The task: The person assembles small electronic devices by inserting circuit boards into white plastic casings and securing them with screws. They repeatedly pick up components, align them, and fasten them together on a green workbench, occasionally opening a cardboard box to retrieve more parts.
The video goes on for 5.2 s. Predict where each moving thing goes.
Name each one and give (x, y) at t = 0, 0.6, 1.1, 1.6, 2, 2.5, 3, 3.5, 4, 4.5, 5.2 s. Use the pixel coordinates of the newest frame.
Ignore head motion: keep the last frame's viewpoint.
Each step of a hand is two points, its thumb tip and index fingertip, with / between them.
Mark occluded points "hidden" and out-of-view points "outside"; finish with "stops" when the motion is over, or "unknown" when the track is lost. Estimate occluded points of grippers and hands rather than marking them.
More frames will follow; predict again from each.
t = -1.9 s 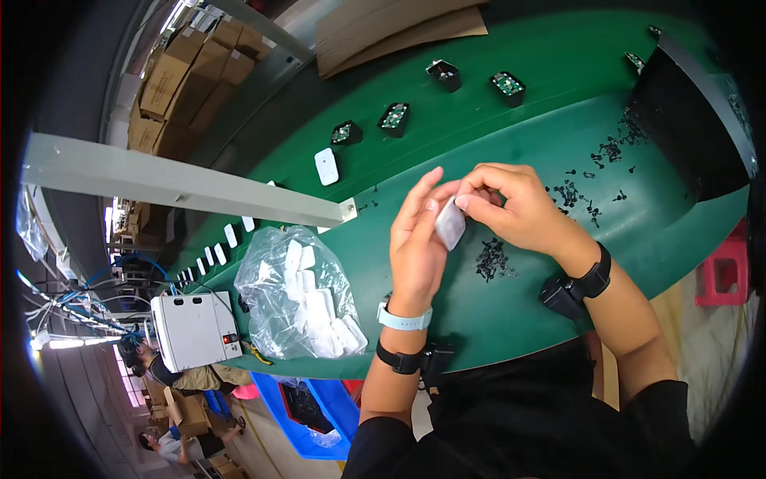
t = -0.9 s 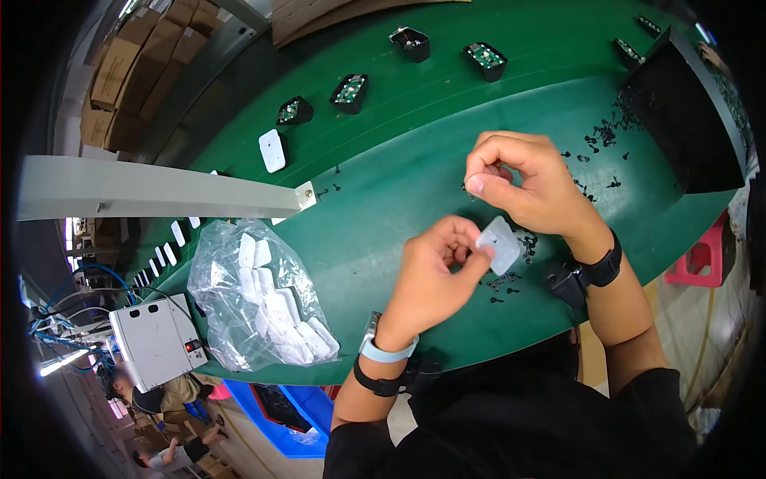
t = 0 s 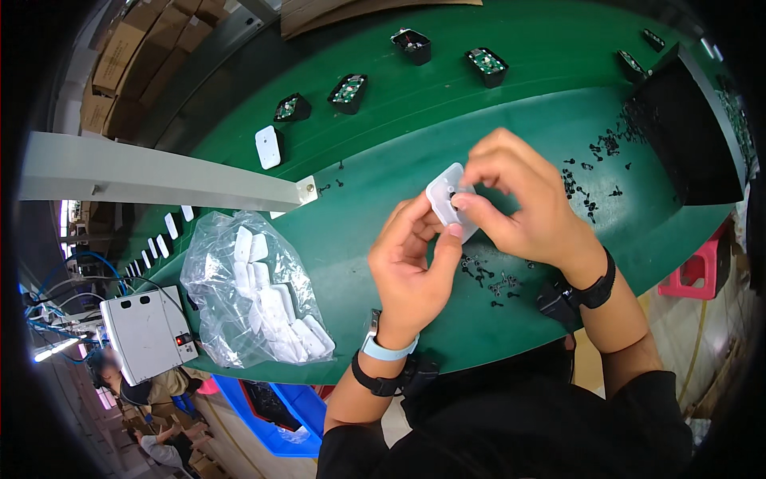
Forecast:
white plastic cover: (451, 200) (435, 213) (436, 210) (427, 210) (332, 192) (323, 183) (418, 173) (431, 185) (427, 183) (506, 62) (485, 58)
black casing with circuit board: (348, 92) (348, 92) (348, 92) (348, 92) (301, 111) (276, 92) (440, 179) (454, 180) (449, 181) hidden hidden
small black pin: (454, 195) (445, 209) (446, 209) (437, 212) (317, 195) (306, 188) (415, 167) hidden hidden hidden hidden
left hand: (454, 227)/(440, 183) (452, 220)/(442, 187) (450, 216)/(437, 177) (437, 216)/(429, 189) (322, 203)/(319, 188) (308, 198)/(313, 174) (398, 181)/(406, 149) (429, 198)/(425, 172) (436, 206)/(423, 175) (370, 218)/(352, 202) (252, 249)/(243, 236)
right hand: (464, 199)/(470, 185) (458, 207)/(461, 194) (453, 202)/(455, 194) (448, 211)/(453, 199) (314, 123)/(306, 100) (305, 83)/(293, 73) (450, 184)/(446, 149) (457, 195)/(446, 157) (457, 198)/(443, 158) (505, 63)/(495, 47) (498, 102)/(494, 88)

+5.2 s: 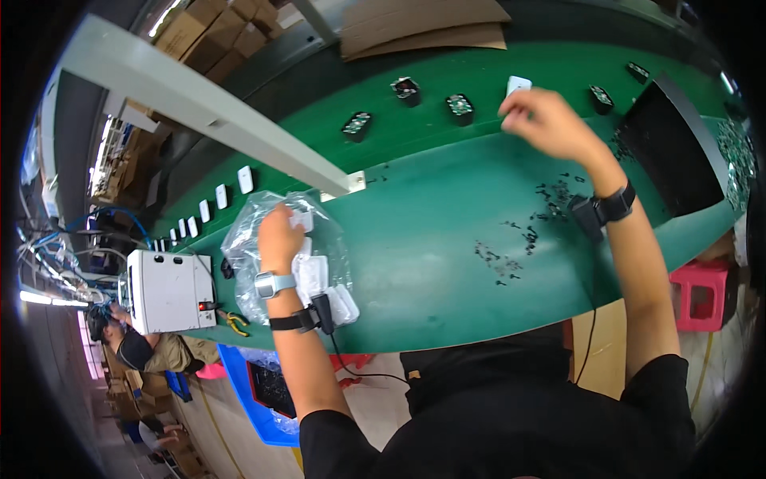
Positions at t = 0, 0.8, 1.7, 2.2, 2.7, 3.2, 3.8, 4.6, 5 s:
white plastic cover: (300, 220) (462, 182) (471, 187) (472, 187) (475, 190) (438, 177) (376, 168) (454, 174) (466, 183)
black casing with circuit board: (357, 126) (357, 126) (357, 126) (357, 126) (357, 126) (357, 126) (357, 102) (505, 156) (494, 164)
small black pin: hidden hidden (481, 186) (479, 187) (479, 190) (444, 171) (379, 162) (453, 170) (467, 179)
left hand: (296, 226)/(290, 214) (449, 192)/(448, 180) (469, 197)/(464, 179) (474, 200)/(470, 178) (474, 199)/(468, 177) (441, 175)/(444, 161) (376, 169)/(385, 159) (436, 176)/(458, 160) (468, 193)/(468, 169)
right hand: (514, 125)/(513, 114) (513, 206)/(515, 201) (496, 194)/(500, 185) (492, 195)/(497, 187) (489, 188)/(495, 172) (433, 144)/(428, 129) (381, 123)/(375, 97) (525, 150)/(495, 123) (495, 175)/(490, 148)

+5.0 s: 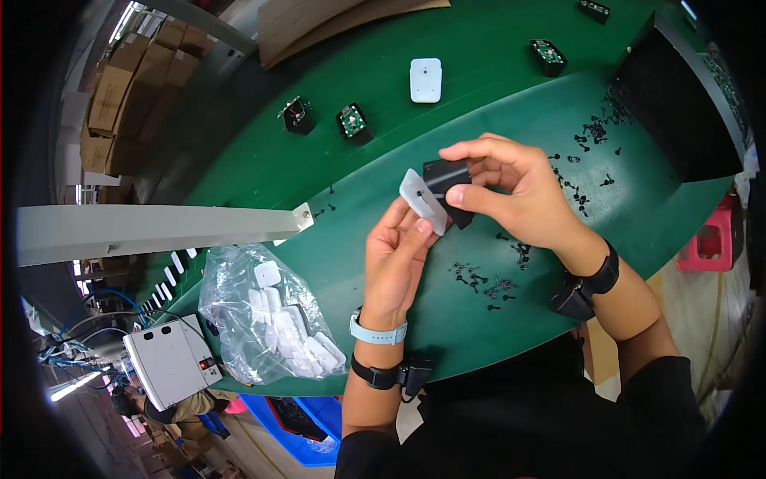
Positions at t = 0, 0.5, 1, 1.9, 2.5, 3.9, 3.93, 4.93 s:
white plastic cover: (423, 201) (424, 205) (459, 140) (444, 64) stops
white plastic cover: (267, 274) (267, 274) (267, 274) (273, 270) (316, 272) (435, 230) (436, 230) (418, 219)
small black pin: hidden hidden hidden hidden hidden (447, 225) (447, 225) (432, 212)
left hand: (426, 218)/(423, 180) (442, 229)/(433, 192) (450, 210)/(418, 182) (280, 280)/(266, 259) (284, 256)/(280, 244) (425, 223)/(435, 212) (427, 224)/(436, 213) (431, 208)/(431, 199)
right hand: (455, 194)/(443, 155) (450, 219)/(437, 175) (461, 141)/(443, 110) (480, 235)/(473, 231) (463, 261)/(464, 252) (466, 220)/(470, 217) (465, 220)/(469, 217) (445, 209)/(446, 193)

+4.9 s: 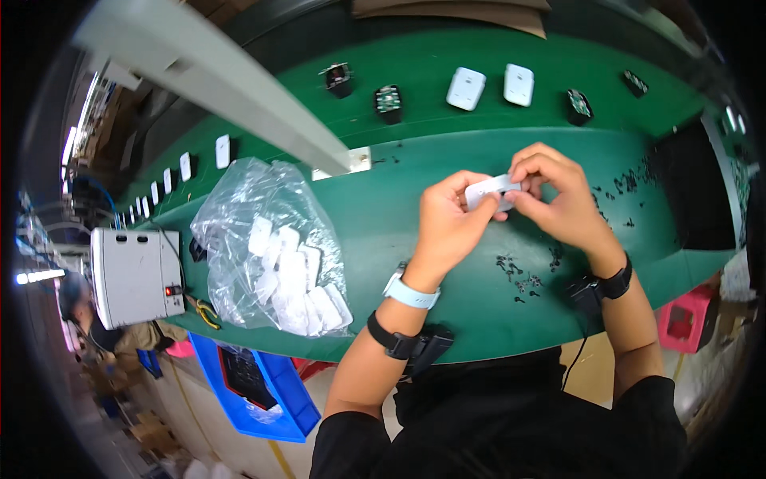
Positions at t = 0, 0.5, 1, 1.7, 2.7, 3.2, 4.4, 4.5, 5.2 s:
white plastic cover: (492, 193) (379, 157) (363, 155) (431, 160) (451, 163) (458, 165) (485, 184) (485, 183) (457, 181)
black plastic casing: (339, 81) (354, 72) (370, 63) (490, 186) (491, 184) (493, 182) (521, 185) (521, 185) (523, 192)
green circuit board: (335, 74) (341, 63) (347, 51) (474, 182) (487, 165) (492, 187) (526, 182) (526, 182) (517, 189)
small black pin: (502, 193) (433, 168) (371, 150) (427, 156) (447, 161) (455, 162) (485, 182) (484, 181) (457, 182)
left hand: (495, 191)/(497, 184) (400, 150)/(398, 149) (372, 156)/(381, 149) (421, 161)/(430, 157) (440, 166)/(451, 165) (448, 169)/(457, 167) (475, 185)/(475, 192) (475, 184)/(476, 191) (450, 188)/(439, 184)
right hand: (513, 194)/(520, 181) (325, 104)/(317, 66) (389, 68)/(385, 56) (513, 207)/(508, 178) (512, 207)/(510, 185) (507, 211)/(511, 189) (525, 193)/(523, 176) (526, 193)/(523, 176) (523, 213)/(524, 183)

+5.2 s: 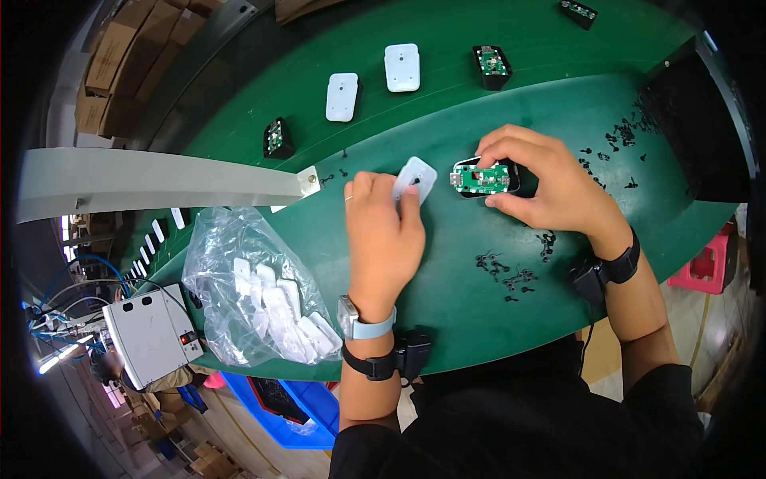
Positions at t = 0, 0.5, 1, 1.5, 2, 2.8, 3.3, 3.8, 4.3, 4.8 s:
black plastic casing: (493, 178) (480, 193) (463, 204) (473, 201) (475, 216) (501, 238) (473, 217) (463, 208) stops
green circuit board: (481, 180) (468, 196) (475, 180) (469, 164) (484, 184) (495, 203) (493, 189) (485, 209) (472, 210) (473, 208)
left hand: (410, 190)/(398, 187) (470, 232)/(440, 158) (459, 219)/(437, 163) (461, 206)/(450, 163) (474, 223)/(461, 189) (487, 250)/(496, 197) (478, 238)/(466, 169) (477, 219)/(465, 173) (462, 210)/(454, 171) (466, 216)/(460, 161)
right hand: (497, 202)/(491, 169) (489, 223)/(478, 172) (489, 200)/(479, 167) (478, 182)/(481, 159) (495, 188)/(498, 142) (502, 181)/(495, 162) (497, 169)/(492, 155) (492, 191)/(489, 175) (480, 201)/(476, 184) (482, 196)/(479, 177)

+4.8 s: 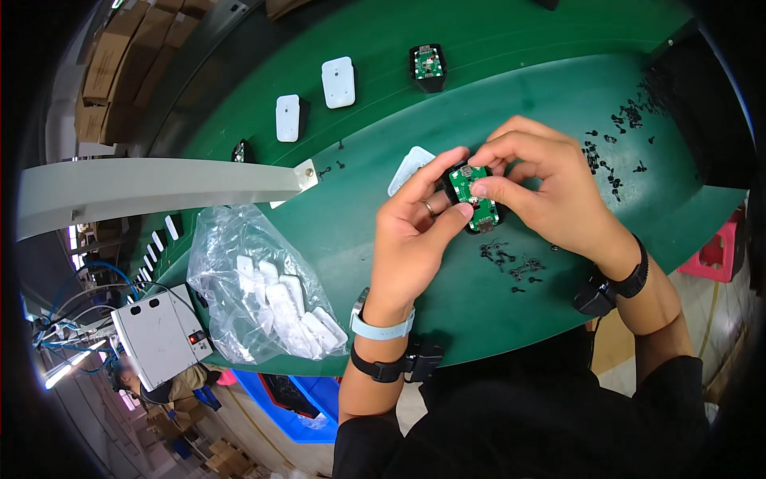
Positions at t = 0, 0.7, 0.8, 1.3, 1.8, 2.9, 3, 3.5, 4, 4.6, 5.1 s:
white plastic cover: (410, 169) (410, 169) (410, 169) (413, 180) (417, 181) (465, 159) (459, 165) (443, 178) (425, 161) (445, 41) (432, 52)
black plastic casing: (469, 196) (469, 204) (453, 196) (369, 165) (379, 179) (407, 180) (409, 179) (424, 179) (407, 167) hidden hidden
green circuit board: (474, 196) (467, 201) (452, 192) (367, 165) (379, 179) (405, 180) (406, 178) hidden hidden hidden hidden
small black pin: hidden hidden hidden (412, 179) (413, 185) (459, 150) (454, 158) hidden hidden hidden hidden
left hand: (467, 205)/(459, 148) (460, 206)/(458, 160) (438, 200)/(432, 154) (351, 167)/(355, 139) (367, 175)/(379, 155) (369, 172)/(383, 134) (378, 173)/(378, 135) (431, 191)/(404, 159) (412, 181)/(390, 155) (307, 277)/(295, 266) (275, 289)/(269, 277)
right hand: (483, 183)/(479, 164) (477, 196)/(469, 166) (462, 192)/(458, 157) (446, 177)/(401, 144) (454, 182)/(405, 148) (475, 158)/(453, 109) (466, 172)/(448, 117) (447, 202)/(436, 149) (439, 196)/(435, 165) (452, 61)/(461, 36) (505, 242)/(501, 241)

